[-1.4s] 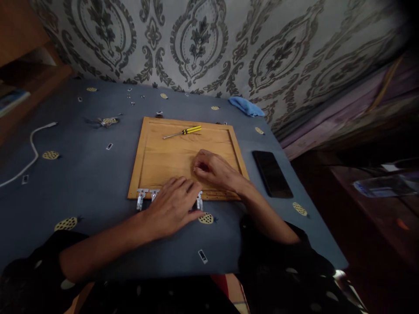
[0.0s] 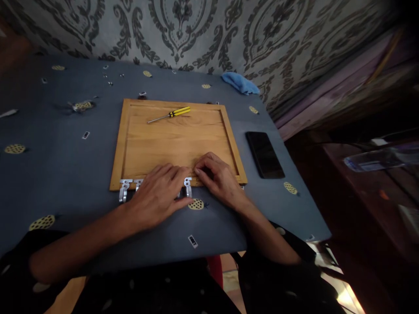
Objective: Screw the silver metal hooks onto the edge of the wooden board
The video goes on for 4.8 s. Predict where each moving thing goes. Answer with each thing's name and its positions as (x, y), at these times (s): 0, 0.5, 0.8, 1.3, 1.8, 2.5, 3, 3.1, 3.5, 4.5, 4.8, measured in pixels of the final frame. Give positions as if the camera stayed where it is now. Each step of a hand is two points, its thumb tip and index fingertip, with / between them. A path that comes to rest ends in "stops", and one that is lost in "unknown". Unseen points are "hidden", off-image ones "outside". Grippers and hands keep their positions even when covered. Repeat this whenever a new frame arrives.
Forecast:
small metal screw: (194, 170) (191, 175) (188, 178) (187, 179) (186, 179) (187, 178) stops
right hand: (195, 169)/(197, 174) (192, 174)/(193, 179) (189, 178)/(191, 183) (188, 179)/(189, 183) (187, 179)/(187, 180) (190, 176)/(190, 180) (189, 180)/(190, 181) (189, 179)/(189, 181) (187, 178)/(188, 181) (196, 175)/(192, 175) (194, 177)/(189, 178)

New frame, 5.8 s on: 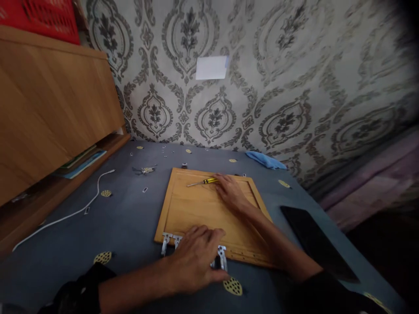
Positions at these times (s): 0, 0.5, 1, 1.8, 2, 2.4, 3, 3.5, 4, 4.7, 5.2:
yellow and black screwdriver: (205, 181) (217, 182) (218, 190) (245, 217) (245, 215) (248, 217) (245, 228) (245, 229) (246, 231) (244, 229) (240, 226)
left hand: (229, 284)/(226, 238) (229, 287)/(225, 241) (230, 286)/(224, 244) (228, 281)/(223, 240) (226, 277)/(224, 240) (224, 273)/(225, 238) stops
right hand: (212, 184)/(212, 176) (218, 182)/(219, 183) (215, 191)/(214, 190) (240, 210)/(241, 210) (237, 212)/(240, 209) (243, 214)/(246, 213) (239, 223)/(241, 227) (236, 224)/(239, 225) (236, 227)/(239, 229) (229, 227)/(239, 227) (232, 226)/(239, 228)

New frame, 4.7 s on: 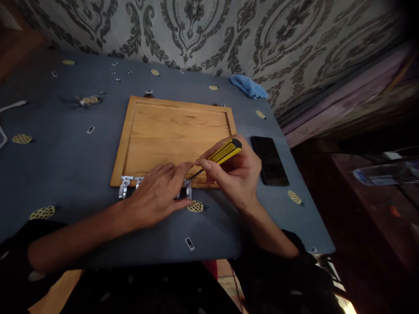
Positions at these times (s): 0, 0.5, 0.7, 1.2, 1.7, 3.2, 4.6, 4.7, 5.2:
left hand: (189, 197)/(192, 171) (189, 198)/(192, 170) (189, 198)/(192, 169) (189, 199)/(192, 170) (188, 199)/(192, 168) (193, 199)/(186, 189) (196, 202)/(193, 185) (197, 202)/(193, 185) (192, 200)/(192, 185)
right hand: (196, 159)/(209, 157) (199, 157)/(209, 159) (200, 158)/(212, 154) (199, 160)/(205, 161) (205, 151)/(213, 158) (204, 148)/(213, 151) (208, 154)/(205, 151) (208, 152)/(201, 148) (203, 157)/(206, 153)

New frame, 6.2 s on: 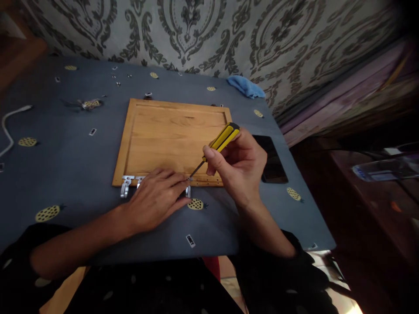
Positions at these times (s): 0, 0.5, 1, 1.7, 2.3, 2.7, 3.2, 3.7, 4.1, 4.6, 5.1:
yellow and black screwdriver: (214, 150) (207, 153) (204, 154) (202, 159) (207, 154) (204, 155) (207, 155) (203, 156) (205, 155) (222, 152) (210, 156)
right hand: (197, 148)/(221, 151) (191, 153)/(213, 154) (196, 158)/(200, 156) (191, 166)/(204, 160) (196, 155)/(213, 154) (194, 159)/(205, 154) (197, 158)/(206, 157) (197, 162)/(200, 153) (197, 161)/(198, 150) (208, 149)/(223, 154) (194, 155)/(215, 156)

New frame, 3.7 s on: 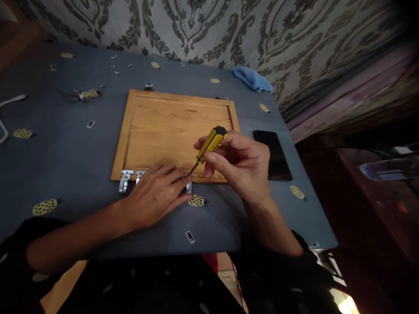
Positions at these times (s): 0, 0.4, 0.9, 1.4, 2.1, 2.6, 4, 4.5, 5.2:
yellow and black screwdriver: (206, 150) (208, 150) (227, 146) (213, 150) (215, 148) (210, 150) (210, 153) (219, 148) (210, 154)
right hand: (200, 156)/(203, 147) (200, 156)/(201, 143) (213, 142)/(227, 149) (196, 149)/(219, 151) (200, 145)/(218, 147) (202, 158)/(206, 154) (193, 157)/(213, 158) (201, 144)/(220, 149) (199, 165)/(201, 157)

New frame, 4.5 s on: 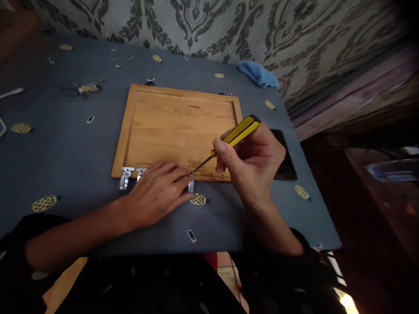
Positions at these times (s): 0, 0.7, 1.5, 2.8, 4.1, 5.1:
yellow and black screwdriver: (225, 145) (215, 151) (216, 149) (224, 146) (218, 149) (211, 150)
right hand: (206, 141)/(226, 147) (203, 163)/(205, 155) (197, 158)/(209, 153) (203, 147)/(220, 153) (204, 157)/(206, 145) (195, 158)/(208, 151)

